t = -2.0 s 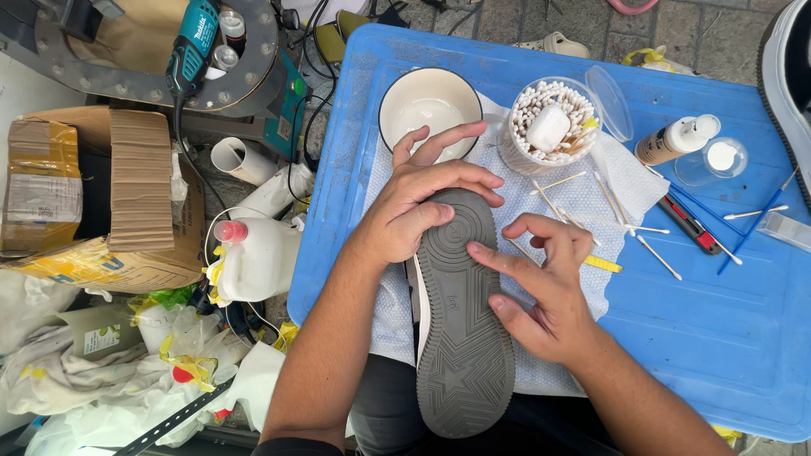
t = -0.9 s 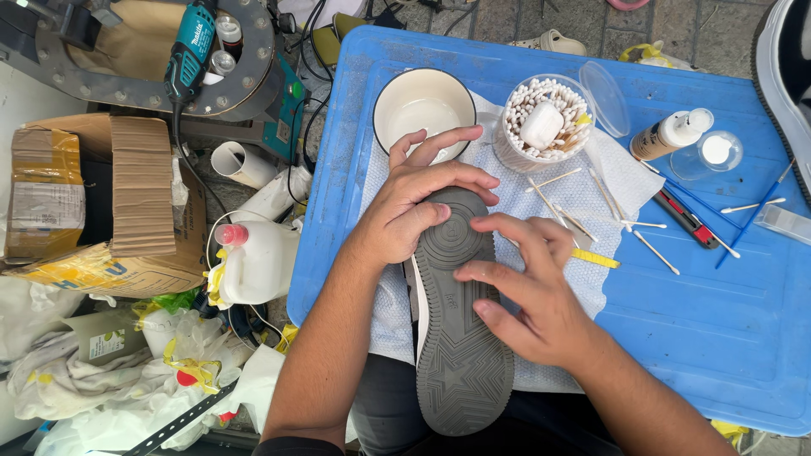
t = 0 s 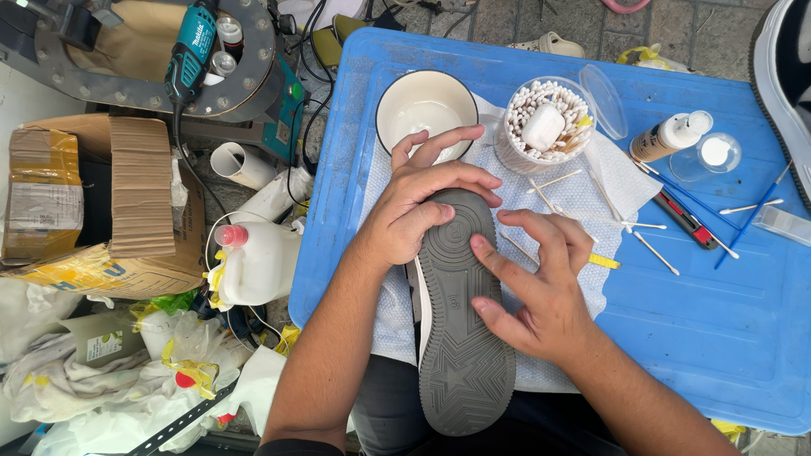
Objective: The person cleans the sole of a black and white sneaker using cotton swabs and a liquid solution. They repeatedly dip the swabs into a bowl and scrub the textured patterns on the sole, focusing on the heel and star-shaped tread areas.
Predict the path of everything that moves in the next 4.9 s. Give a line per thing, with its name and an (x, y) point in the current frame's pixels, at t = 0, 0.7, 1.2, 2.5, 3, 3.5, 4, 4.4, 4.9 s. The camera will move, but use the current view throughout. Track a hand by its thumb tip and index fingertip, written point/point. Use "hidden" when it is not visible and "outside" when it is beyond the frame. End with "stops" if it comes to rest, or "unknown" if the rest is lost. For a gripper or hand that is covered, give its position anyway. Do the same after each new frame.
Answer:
left hand: (451, 224)/(497, 182) (455, 221)/(498, 187) (456, 224)/(498, 193) (455, 223)/(498, 184) (454, 223)/(494, 186) (457, 190)/(495, 177) (437, 187)/(496, 177) stops
right hand: (471, 303)/(475, 247) (484, 303)/(469, 260) (492, 301)/(476, 264) (484, 308)/(489, 293) (478, 300)/(471, 251) (464, 297)/(466, 240) (464, 296)/(462, 248) (478, 279)/(477, 233) (470, 288)/(466, 226)

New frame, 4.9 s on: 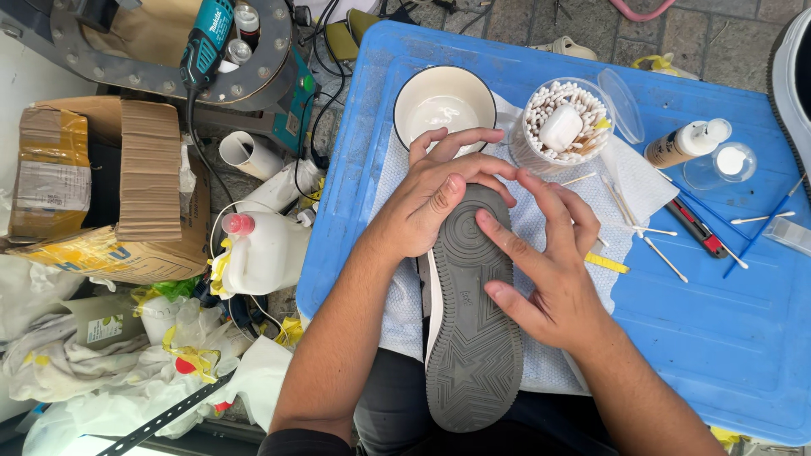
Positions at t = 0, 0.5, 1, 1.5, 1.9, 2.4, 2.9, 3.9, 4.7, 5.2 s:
black and white sneaker with gray sole: (473, 308) (474, 308) (475, 308) (475, 305) (481, 310) (474, 319) (489, 319) (480, 309) stops
small yellow craft knife: (604, 262) (604, 262) (604, 262) (604, 262) (604, 262) (604, 262) (604, 262) (602, 272) (533, 294) (545, 290)
left hand: (467, 182)/(513, 189) (462, 178)/(514, 181) (463, 178)/(515, 171) (467, 180)/(515, 177) (470, 182)/(522, 171) (474, 252)/(496, 194) (502, 239)/(515, 185) (480, 304)/(446, 291) (481, 316)/(454, 291) (480, 313)/(452, 290)
right hand: (485, 285)/(483, 223) (480, 289)/(479, 235) (472, 293)/(459, 259) (481, 287)/(478, 252) (484, 284)/(461, 241) (633, 281)/(640, 272) (665, 275)/(674, 273) (594, 278)/(601, 255) (504, 312)/(507, 296) (506, 306)/(489, 279)

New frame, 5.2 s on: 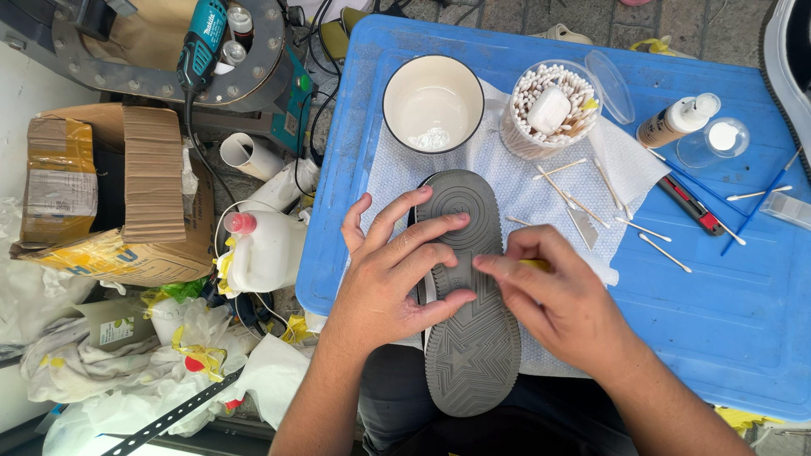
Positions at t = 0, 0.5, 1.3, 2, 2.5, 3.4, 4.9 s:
small yellow craft knife: (528, 265) (515, 261) (495, 256) (516, 261) hidden hidden (589, 244)
left hand: (472, 296)/(444, 274) (468, 263)/(465, 242) (466, 254)/(467, 242) (467, 254)/(467, 242) (465, 253)/(465, 241) (444, 238)/(444, 244) (377, 195)/(369, 205)
right hand: (498, 288)/(479, 261) (492, 277)/(464, 253) (494, 276)/(491, 257) (487, 284)/(479, 249) (499, 269)/(489, 248) (529, 268)/(505, 244) (510, 265)/(484, 227)

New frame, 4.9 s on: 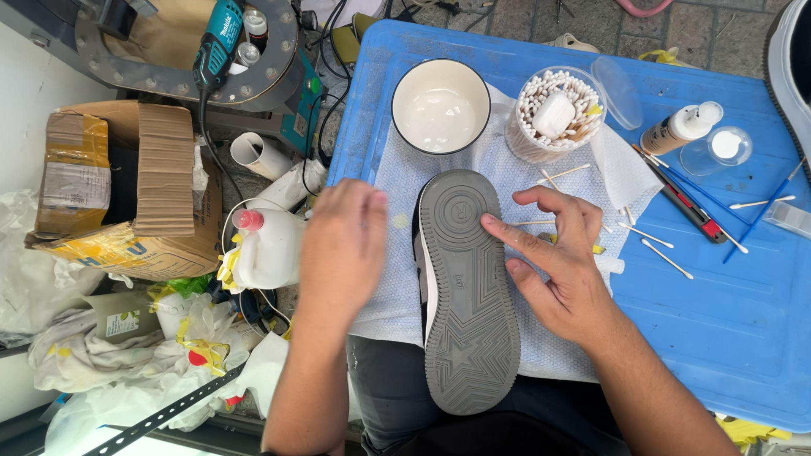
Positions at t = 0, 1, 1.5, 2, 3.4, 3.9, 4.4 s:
left hand: (384, 193)/(375, 203) (473, 199)/(486, 179) (472, 196)/(485, 181) stops
right hand: (511, 264)/(487, 225) (486, 291)/(480, 259) (480, 311)/(474, 278) (492, 260)/(493, 248) (481, 276)/(484, 265) (488, 273)/(485, 260) (496, 249)/(495, 236)

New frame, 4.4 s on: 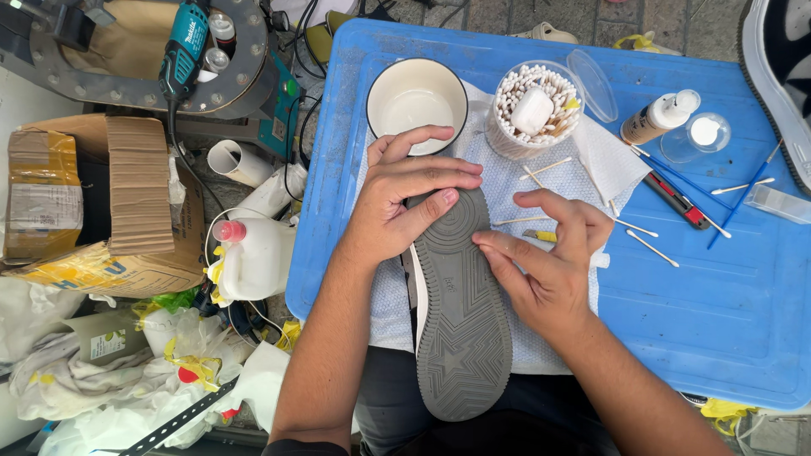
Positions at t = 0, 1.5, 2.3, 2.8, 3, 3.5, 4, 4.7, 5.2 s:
right hand: (485, 253)/(483, 240) (482, 341)/(473, 290) (472, 362)/(462, 305) (479, 366)/(470, 321) (478, 333)/(476, 274) (474, 338)/(474, 284) (470, 349)/(474, 294) (481, 369)/(478, 332) (487, 358)/(481, 321)

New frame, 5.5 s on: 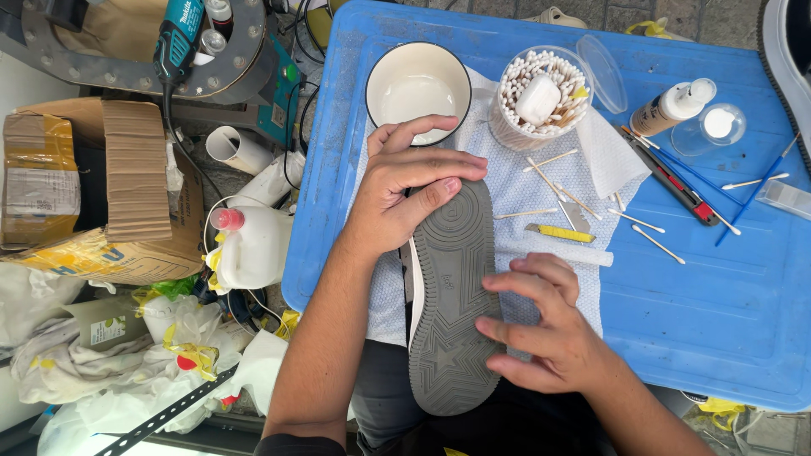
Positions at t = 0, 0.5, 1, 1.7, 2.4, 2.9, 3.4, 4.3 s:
left hand: (463, 185)/(478, 175) (463, 182)/(478, 172) (463, 184)/(479, 172) (464, 182)/(483, 171) (448, 159)/(465, 153) (438, 171)/(465, 163) stops
right hand: (484, 367)/(479, 328) (482, 359)/(480, 319) (486, 346)/(489, 305) (475, 348)/(467, 306) (491, 302)/(490, 243) (500, 304)/(495, 252) (501, 335)/(497, 284) (500, 333)/(500, 304)

